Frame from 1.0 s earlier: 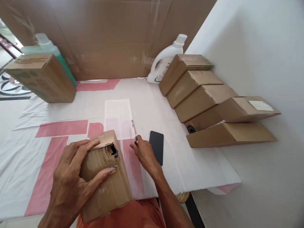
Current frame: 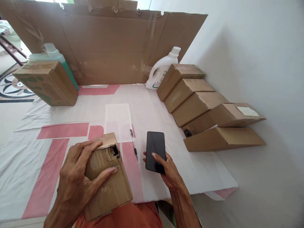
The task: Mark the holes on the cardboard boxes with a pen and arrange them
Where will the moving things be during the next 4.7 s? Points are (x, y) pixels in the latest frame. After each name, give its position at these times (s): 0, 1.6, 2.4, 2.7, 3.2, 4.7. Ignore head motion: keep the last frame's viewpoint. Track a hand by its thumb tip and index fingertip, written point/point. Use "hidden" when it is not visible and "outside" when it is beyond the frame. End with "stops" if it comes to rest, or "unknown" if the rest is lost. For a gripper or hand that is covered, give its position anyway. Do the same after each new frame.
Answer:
taped cardboard box with torn corner hole: (107, 179) (102, 174) (102, 148) (105, 148) (108, 141) (68, 119)
left hand: (112, 162)/(102, 142) (108, 157)/(99, 139) (96, 125)/(94, 118) (71, 132)/(82, 125) (83, 146)/(91, 139) (35, 122)/(45, 121)

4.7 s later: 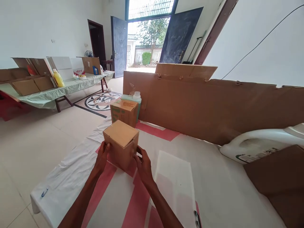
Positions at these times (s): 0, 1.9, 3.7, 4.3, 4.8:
taped cardboard box with torn corner hole: (122, 144) (120, 126) stops
flat square cardboard box with printed text: outside outside (136, 190) (135, 188) outside

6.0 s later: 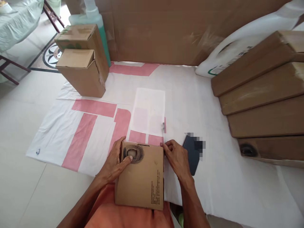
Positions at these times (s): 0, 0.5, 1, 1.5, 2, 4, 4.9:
clear pen with black grip: (164, 136) (162, 168) (171, 169) (199, 156) (154, 139) (153, 132) (153, 132)
black smartphone: (192, 153) (192, 153) (192, 153) (192, 153) (192, 153) (132, 176) (168, 162)
flat square cardboard box with printed text: (140, 175) (141, 178) (140, 177) (142, 168) (131, 155) (154, 159) (139, 166)
left hand: (131, 155)/(125, 137) (135, 169)/(128, 136) (136, 170)/(128, 135) (135, 161)/(127, 132) (124, 149)/(113, 124) (132, 155)/(125, 133) (133, 154)/(123, 132)
right hand: (163, 142)/(166, 148) (142, 158)/(141, 154) (149, 161)/(149, 166) (170, 143)/(170, 145) (155, 147)/(155, 151) (140, 166)/(121, 176) (183, 157)/(159, 160)

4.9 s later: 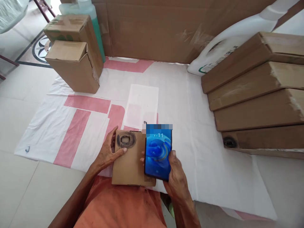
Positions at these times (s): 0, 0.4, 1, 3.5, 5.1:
black smartphone: (158, 154) (177, 149) (175, 147) stops
flat square cardboard box with printed text: (132, 159) (133, 158) (68, 86) stops
long cardboard box with white label: (264, 141) (264, 141) (264, 141) (293, 135) (116, 116)
left hand: (126, 148)/(117, 127) (122, 145)/(114, 128) (107, 159)/(108, 143) (252, 136)/(229, 115) unknown
right hand: (172, 148)/(151, 152) (182, 144)/(183, 156) (165, 166)/(167, 150) outside/(279, 144) (129, 141)/(128, 125)

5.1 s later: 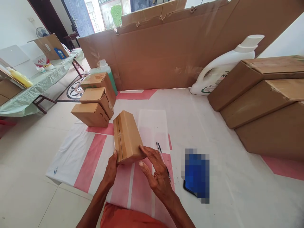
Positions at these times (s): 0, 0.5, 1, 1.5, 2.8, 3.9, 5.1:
clear pen with black grip: (161, 154) (161, 154) (161, 154) (161, 154) (161, 154) (162, 157) (180, 154)
long cardboard box with white label: (128, 138) (124, 136) (130, 117) (133, 153) (143, 192) (143, 192) (146, 194)
right hand: (141, 161)/(139, 146) (143, 144)/(139, 128) (139, 123)/(139, 113) unknown

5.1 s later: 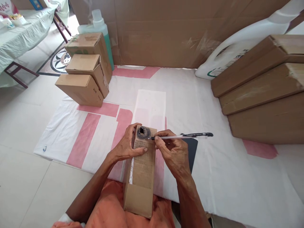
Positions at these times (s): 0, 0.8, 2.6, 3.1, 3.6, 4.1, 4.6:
clear pen with black grip: (181, 136) (163, 132) (162, 137) stops
black smartphone: (191, 152) (191, 152) (143, 154) (169, 141) (188, 147) (186, 148) (186, 148)
long cardboard box with white label: (141, 171) (139, 169) hidden (139, 171) (139, 170) (137, 168) (128, 165)
right hand: (155, 136)/(154, 140) (159, 142)/(161, 144) (152, 141)/(132, 154) (181, 133)/(157, 134) (198, 141)/(195, 154) (185, 152)/(192, 145) (140, 175)/(143, 144)

